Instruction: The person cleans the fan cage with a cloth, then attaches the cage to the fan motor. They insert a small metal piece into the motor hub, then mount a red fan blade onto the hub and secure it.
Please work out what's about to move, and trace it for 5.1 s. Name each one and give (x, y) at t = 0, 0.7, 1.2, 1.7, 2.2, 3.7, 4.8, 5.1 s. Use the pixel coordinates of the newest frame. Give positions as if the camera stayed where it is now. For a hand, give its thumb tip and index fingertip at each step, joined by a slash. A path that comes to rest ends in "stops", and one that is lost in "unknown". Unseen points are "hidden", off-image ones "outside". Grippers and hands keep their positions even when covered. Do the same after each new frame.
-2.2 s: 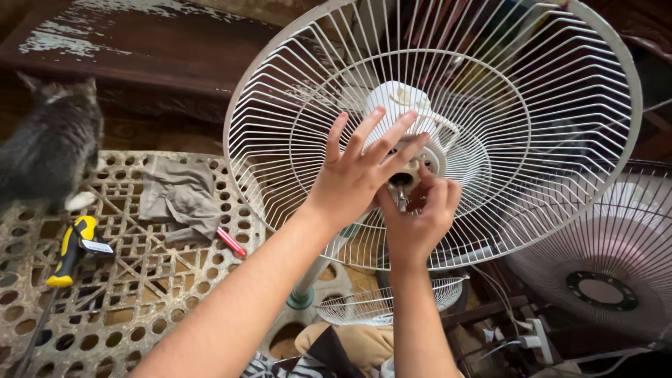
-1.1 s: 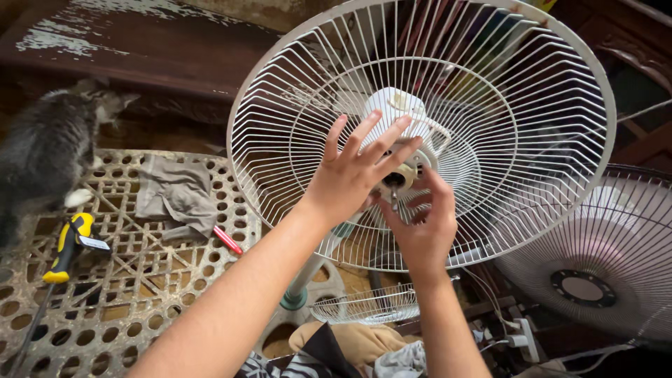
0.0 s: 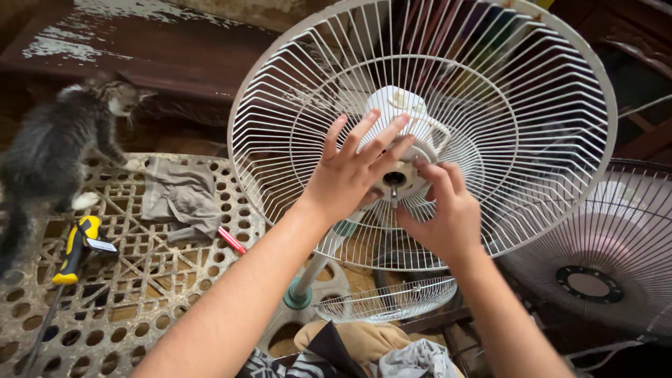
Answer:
left hand: (376, 197)/(411, 139) (380, 191)/(415, 137) (378, 184)/(415, 136) (385, 191)/(415, 137) (391, 191)/(416, 136) (379, 194)/(412, 137) (387, 189)/(414, 135) (385, 187)/(413, 133)
right hand: (397, 198)/(419, 164) (400, 196)/(383, 179) (384, 194)/(414, 162) (400, 194)/(402, 164) (393, 195)/(411, 168) (396, 195)/(417, 158) (394, 191)/(407, 159) (387, 187)/(411, 163)

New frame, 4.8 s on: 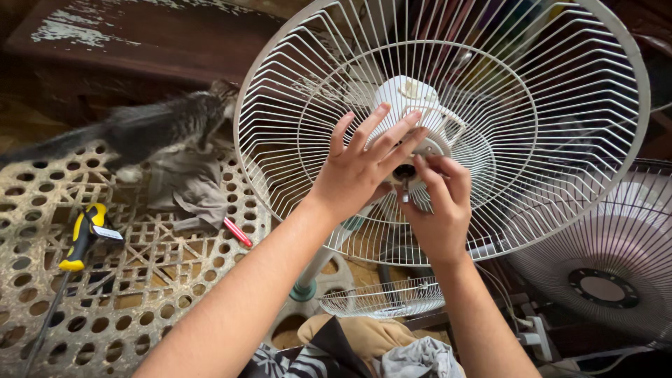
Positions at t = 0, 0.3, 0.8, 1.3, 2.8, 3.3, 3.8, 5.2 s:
left hand: (395, 187)/(426, 133) (393, 185)/(424, 131) (388, 166)/(424, 132) (384, 160)/(423, 130) (397, 180)/(426, 131) (398, 185)/(426, 132) (402, 176)/(427, 131) (393, 180)/(427, 130)
right hand: (402, 190)/(418, 157) (396, 185)/(421, 161) (392, 184)/(424, 164) (389, 182)/(425, 161) (401, 217)/(423, 194) (406, 218)/(424, 195) (407, 208)/(424, 190) (393, 201)/(406, 198)

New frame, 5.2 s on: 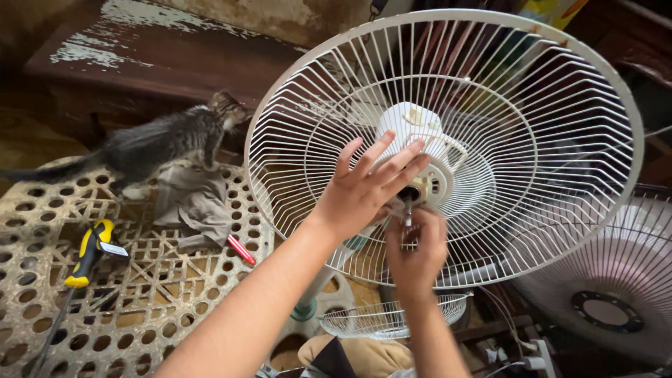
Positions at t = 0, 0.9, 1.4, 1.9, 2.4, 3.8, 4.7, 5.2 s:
cream plastic lock nut: (412, 191) (412, 194) (410, 194) (401, 195) (398, 195) (395, 195) (399, 193) (400, 193)
left hand: (393, 203)/(427, 157) (410, 165)/(421, 154) (417, 164)/(417, 156) (389, 201)/(394, 178) (380, 196)/(409, 144) (378, 188)/(391, 177) (388, 182)/(393, 175) (387, 187)/(405, 176)
right hand: (393, 223)/(405, 221) (403, 203)/(439, 206) (394, 200)/(422, 209) (398, 207)/(418, 173) (413, 210)/(407, 181) (402, 208)/(409, 180) (400, 205)/(417, 182) (398, 203)/(420, 189)

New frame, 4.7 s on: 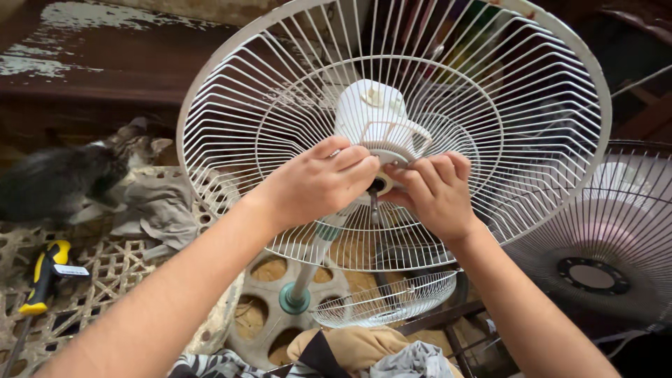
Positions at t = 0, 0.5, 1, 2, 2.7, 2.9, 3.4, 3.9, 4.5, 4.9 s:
cream plastic lock nut: (379, 183) (381, 182) (382, 179) (382, 179) (377, 188) (366, 191) (366, 201) (362, 202) (368, 203) (371, 206)
left hand: (356, 180)/(360, 171) (356, 186)/(374, 169) (342, 211)/(357, 185) (294, 315)/(300, 305) (341, 209)/(348, 190) (352, 196)/(365, 183) (358, 193)/(368, 185) (363, 185)/(386, 170) (357, 202)/(379, 186) (350, 207)/(369, 194)
right hand: (380, 198)/(393, 169) (378, 196)/(399, 176) (395, 218)/(422, 182) outside (393, 226)/(400, 193) (389, 225)/(390, 187) (385, 218)/(391, 190) (381, 216)/(389, 190) (381, 222)/(392, 198) (377, 224)/(394, 207)

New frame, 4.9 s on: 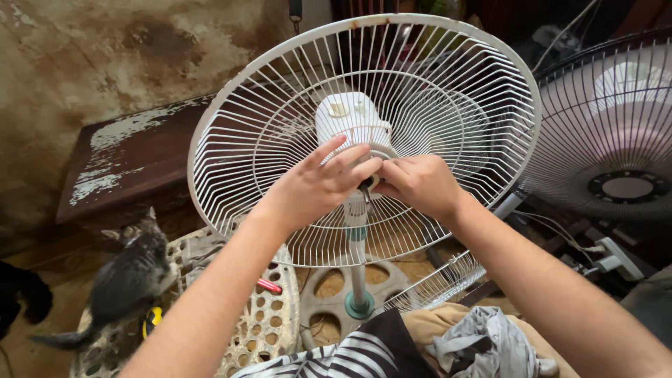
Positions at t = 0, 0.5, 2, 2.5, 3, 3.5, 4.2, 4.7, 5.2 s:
red three-blade fan propeller: hidden hidden hidden hidden hidden outside hidden outside (391, 221)
left hand: (342, 186)/(354, 168) (334, 183)/(356, 170) outside outside outside unknown
right hand: (371, 192)/(380, 173) (368, 195)/(380, 179) outside outside outside outside outside (374, 335)/(363, 320) (478, 244)/(477, 233)

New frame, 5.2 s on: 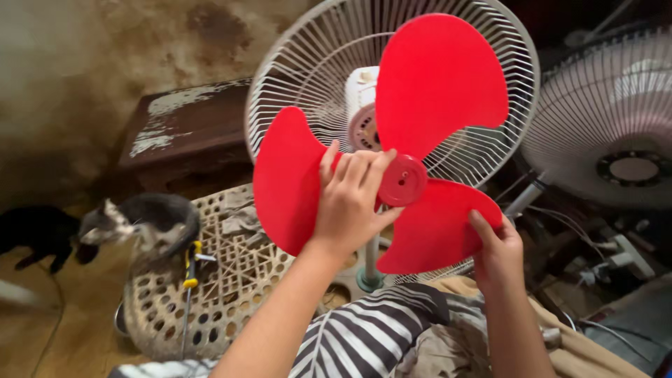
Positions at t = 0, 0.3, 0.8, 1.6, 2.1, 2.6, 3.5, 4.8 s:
red three-blade fan propeller: (400, 181) (395, 179) (373, 204) (365, 258) (371, 212) (347, 204) (332, 195) (366, 164)
left hand: (399, 208)/(392, 151) (400, 202)/(389, 151) (395, 215)/(348, 184) (335, 263)/(339, 246) (395, 232)/(352, 202) (313, 216)/(318, 211) (296, 208)/(294, 205) (397, 172)/(357, 138)
right hand: (477, 213)/(477, 206) (471, 214)/(473, 206) (458, 274)/(463, 261) (442, 270)/(429, 255) (510, 191)/(488, 183) (462, 255)/(446, 205) (418, 207)/(400, 194) (430, 177)/(424, 162)

